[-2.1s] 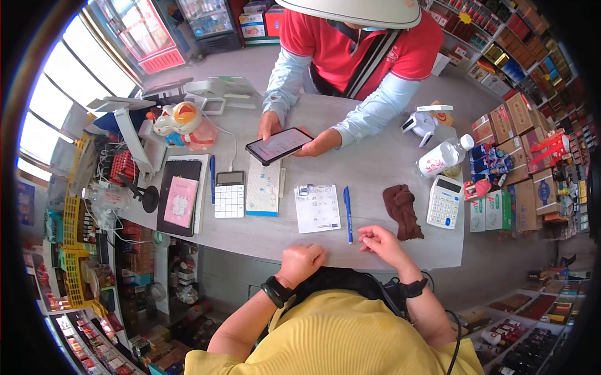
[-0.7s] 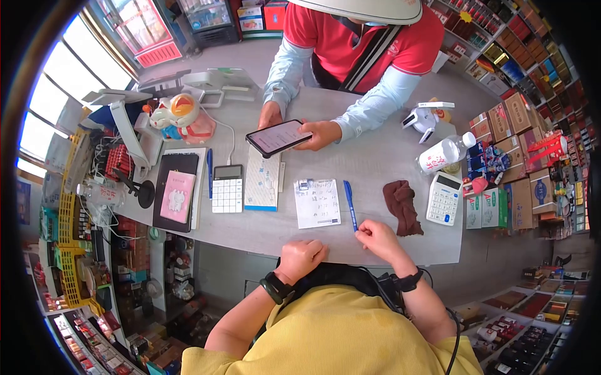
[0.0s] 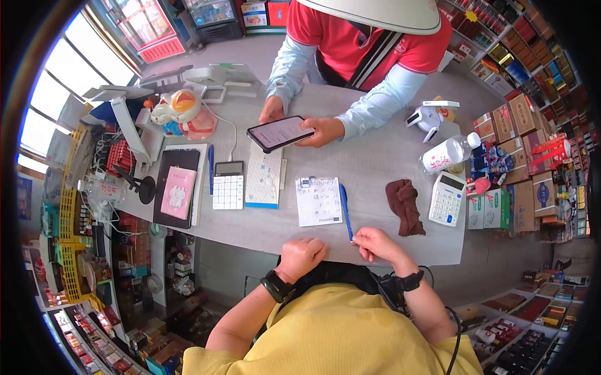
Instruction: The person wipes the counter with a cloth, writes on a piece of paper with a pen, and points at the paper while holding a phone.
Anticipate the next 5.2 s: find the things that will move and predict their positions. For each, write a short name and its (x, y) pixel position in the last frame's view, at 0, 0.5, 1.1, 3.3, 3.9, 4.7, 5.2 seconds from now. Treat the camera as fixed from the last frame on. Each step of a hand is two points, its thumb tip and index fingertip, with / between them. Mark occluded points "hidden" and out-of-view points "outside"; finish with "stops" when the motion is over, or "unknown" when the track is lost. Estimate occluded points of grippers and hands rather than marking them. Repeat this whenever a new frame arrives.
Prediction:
right hand: (353, 238)/(354, 246) (344, 243)/(355, 247) (345, 242)/(356, 247) (346, 238)/(355, 247) (346, 237)/(355, 244) (345, 237)/(355, 241) (371, 225)/(370, 238)

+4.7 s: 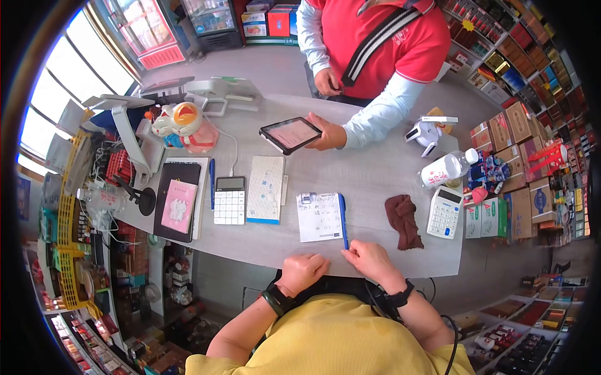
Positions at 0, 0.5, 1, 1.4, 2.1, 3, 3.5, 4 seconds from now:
right hand: (345, 252)/(354, 255) (370, 240)/(370, 252) stops

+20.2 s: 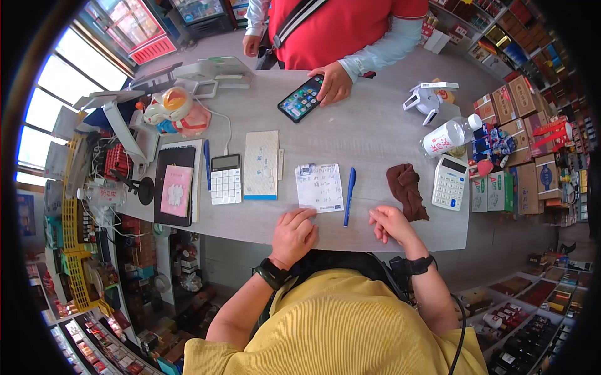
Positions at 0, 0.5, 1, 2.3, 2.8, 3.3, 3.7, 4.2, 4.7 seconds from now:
right hand: (371, 211)/(372, 224) (371, 212)/(372, 223) (371, 212)/(372, 224) (371, 212)/(371, 224) (371, 211)/(371, 224) (371, 212)/(371, 224) (371, 212)/(371, 224) (370, 213)/(371, 225) (351, 212)/(355, 195)

